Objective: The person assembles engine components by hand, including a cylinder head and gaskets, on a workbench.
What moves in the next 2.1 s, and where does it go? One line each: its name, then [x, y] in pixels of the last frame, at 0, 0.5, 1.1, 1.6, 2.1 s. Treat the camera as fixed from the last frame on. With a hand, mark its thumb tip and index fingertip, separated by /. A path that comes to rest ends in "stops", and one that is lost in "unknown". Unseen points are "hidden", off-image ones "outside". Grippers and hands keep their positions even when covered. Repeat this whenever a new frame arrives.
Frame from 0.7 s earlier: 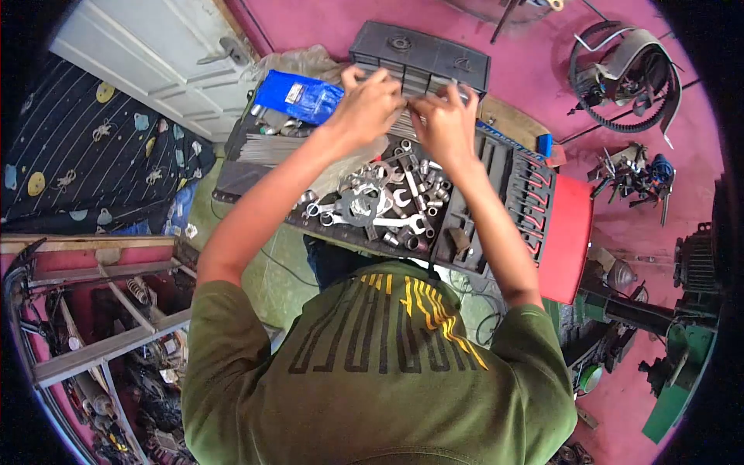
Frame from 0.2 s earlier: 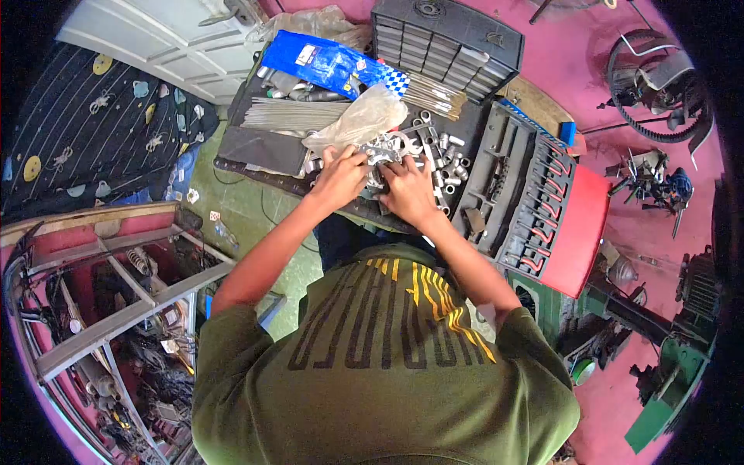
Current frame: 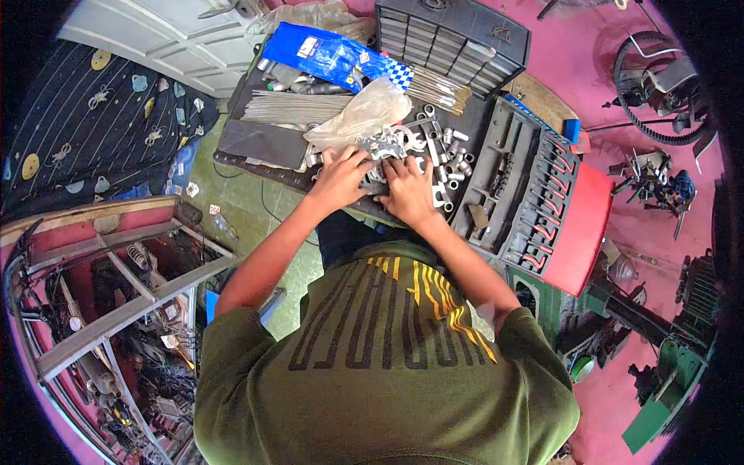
dark and gray-blue engine gaskets: [378, 164] [380, 158] [432, 126] [535, 31] hidden
left hand: [363, 189]/[373, 165] [362, 192]/[377, 159] [401, 132]/[426, 104] [496, 38]/[536, 12] unknown
right hand: [381, 198]/[386, 165] [389, 197]/[389, 160] [445, 147]/[447, 111] [555, 71]/[562, 26] unknown

